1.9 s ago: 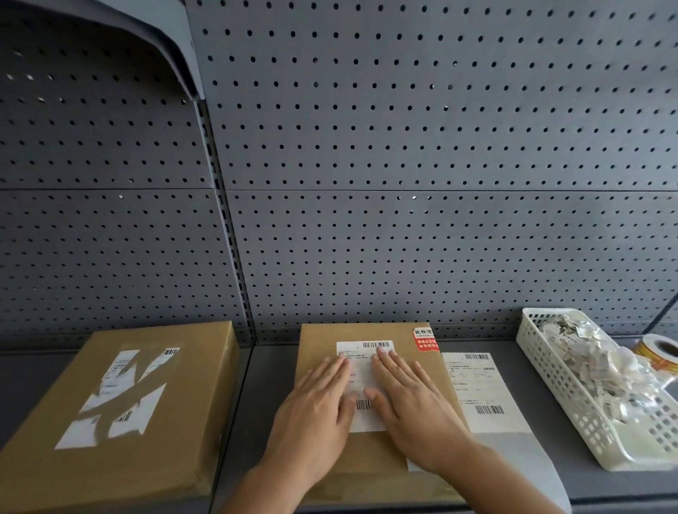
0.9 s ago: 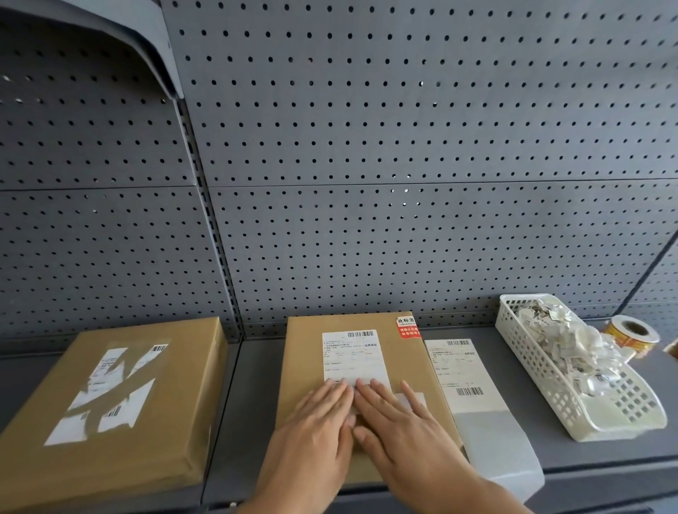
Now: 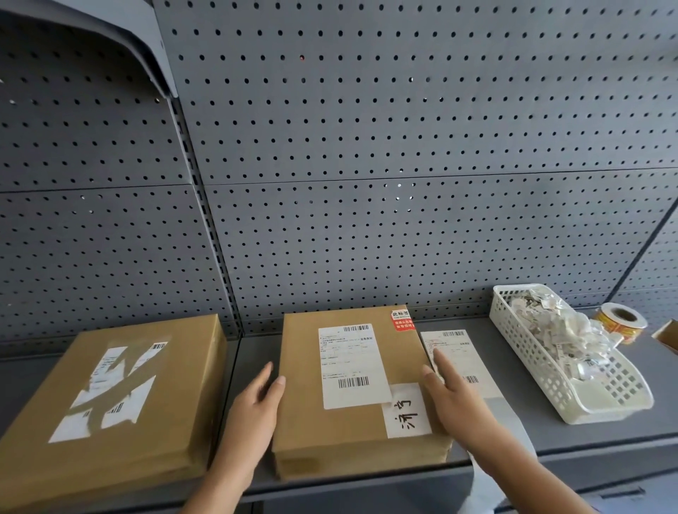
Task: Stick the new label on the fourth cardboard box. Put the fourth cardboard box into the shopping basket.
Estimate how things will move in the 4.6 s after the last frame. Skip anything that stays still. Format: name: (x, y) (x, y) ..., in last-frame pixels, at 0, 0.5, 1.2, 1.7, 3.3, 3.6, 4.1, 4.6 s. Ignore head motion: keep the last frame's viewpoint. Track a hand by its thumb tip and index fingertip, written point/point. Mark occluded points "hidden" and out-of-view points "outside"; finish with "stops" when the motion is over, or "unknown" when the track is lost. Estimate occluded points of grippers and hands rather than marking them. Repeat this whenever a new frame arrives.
cardboard box with white label and red sticker: (358, 386) (369, 373) (505, 381) outside outside outside outside outside
left hand: (282, 375)/(273, 360) (286, 354)/(282, 343) (413, 341)/(414, 321) outside outside outside outside outside
right hand: (422, 367)/(431, 348) (440, 369)/(440, 350) (630, 422)/(649, 388) outside outside outside outside outside

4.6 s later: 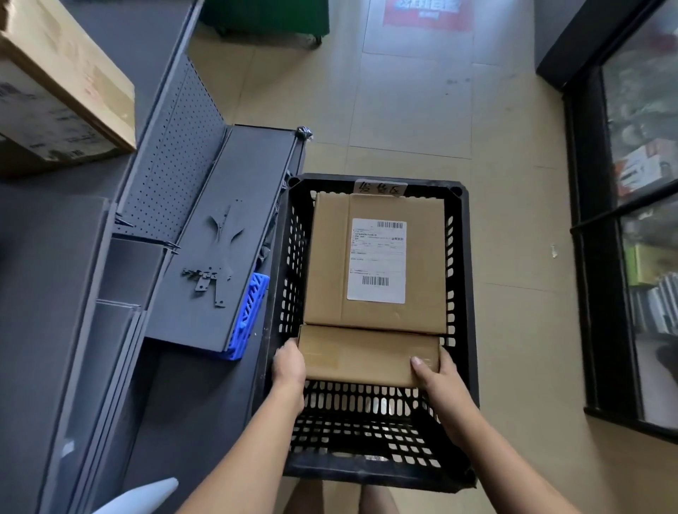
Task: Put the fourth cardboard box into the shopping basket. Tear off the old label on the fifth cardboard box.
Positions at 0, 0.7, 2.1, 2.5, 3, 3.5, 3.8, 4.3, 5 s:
cardboard box with white label and red sticker: (369, 357) (371, 371) hidden hidden hidden hidden hidden hidden hidden
right hand: (413, 358)/(429, 343) (418, 357)/(439, 333) unknown

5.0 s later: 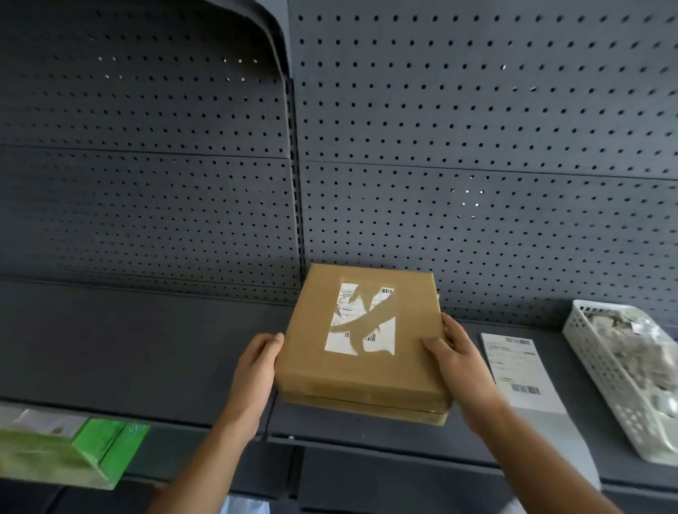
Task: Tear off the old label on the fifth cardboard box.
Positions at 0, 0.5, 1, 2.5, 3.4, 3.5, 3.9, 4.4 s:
cardboard box with torn label: (363, 339) (413, 363) stops
torn white label scraps: (347, 300) (347, 300) (347, 300) (347, 300) (347, 300) (347, 300) (347, 300) (389, 319)
left hand: (279, 335)/(289, 349) (336, 358)/(344, 367) (335, 352)/(341, 351) (350, 331)/(354, 308) stops
right hand: (429, 337)/(433, 312) (477, 368)/(481, 341) (475, 367)/(477, 342) (398, 306)/(390, 309) (395, 304)/(387, 305) (393, 308)/(384, 306) (397, 308)/(387, 308) (407, 312)/(399, 313)

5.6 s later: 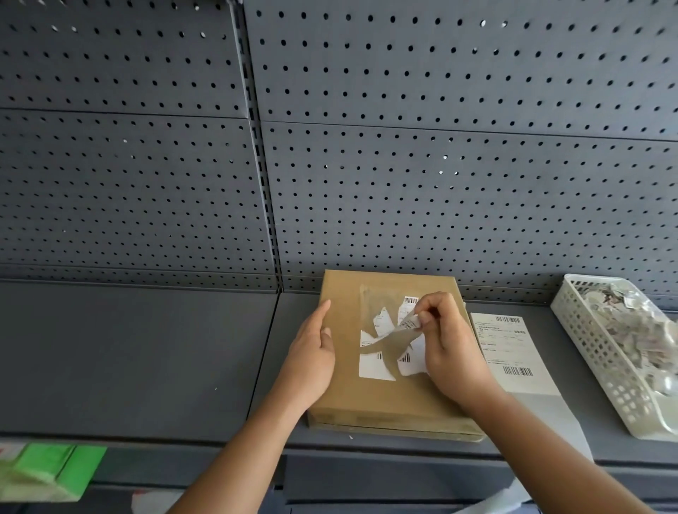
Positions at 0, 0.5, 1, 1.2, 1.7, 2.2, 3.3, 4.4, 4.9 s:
torn white label scraps: (411, 322) (438, 323) hidden hidden hidden hidden hidden hidden (409, 316)
right hand: (425, 312)/(419, 316) (447, 296)/(429, 301) (416, 320)/(388, 313) (403, 305)/(389, 309) (401, 308)/(388, 314) (401, 302)/(389, 309) (399, 302)/(388, 309) (391, 302)/(388, 305) (407, 316)/(402, 324)

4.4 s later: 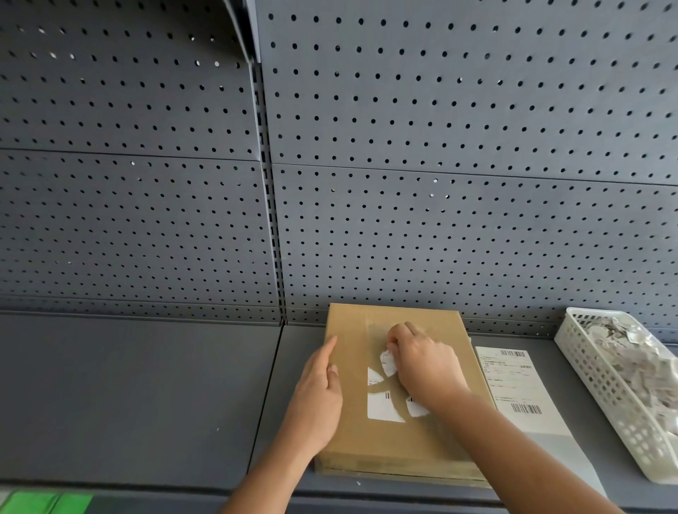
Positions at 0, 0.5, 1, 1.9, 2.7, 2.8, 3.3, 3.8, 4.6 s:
torn white label scraps: hidden (415, 353) (448, 357) hidden hidden hidden hidden hidden (504, 360)
right hand: (396, 338)/(394, 340) (414, 353)/(409, 362) (447, 332)/(441, 338) (428, 328)/(416, 334) (424, 331)/(414, 329) (418, 335)/(410, 332) (427, 332)/(424, 338) (419, 338)/(415, 339) (505, 374)/(483, 348)

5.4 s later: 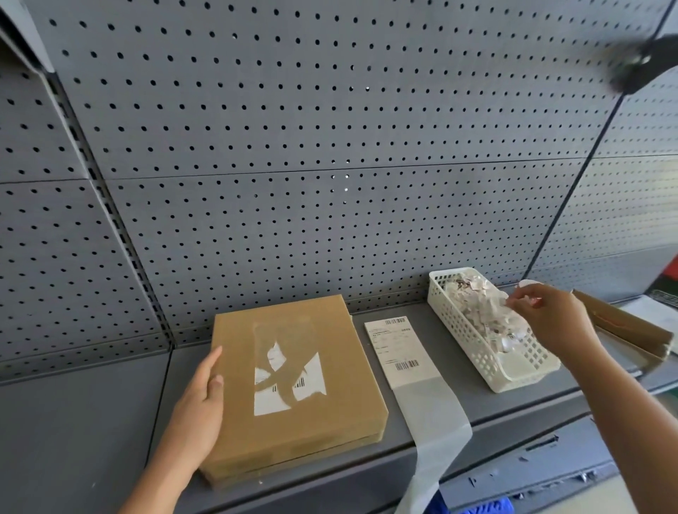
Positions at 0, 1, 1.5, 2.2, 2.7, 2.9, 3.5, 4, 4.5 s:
right hand: (508, 300)/(510, 302) (517, 296)/(507, 283) (398, 300)/(387, 300) (329, 345)/(319, 354) (329, 349)/(320, 355) (325, 356)/(319, 360) (333, 353)/(323, 351) (320, 351)/(318, 355) (314, 354)/(314, 362)

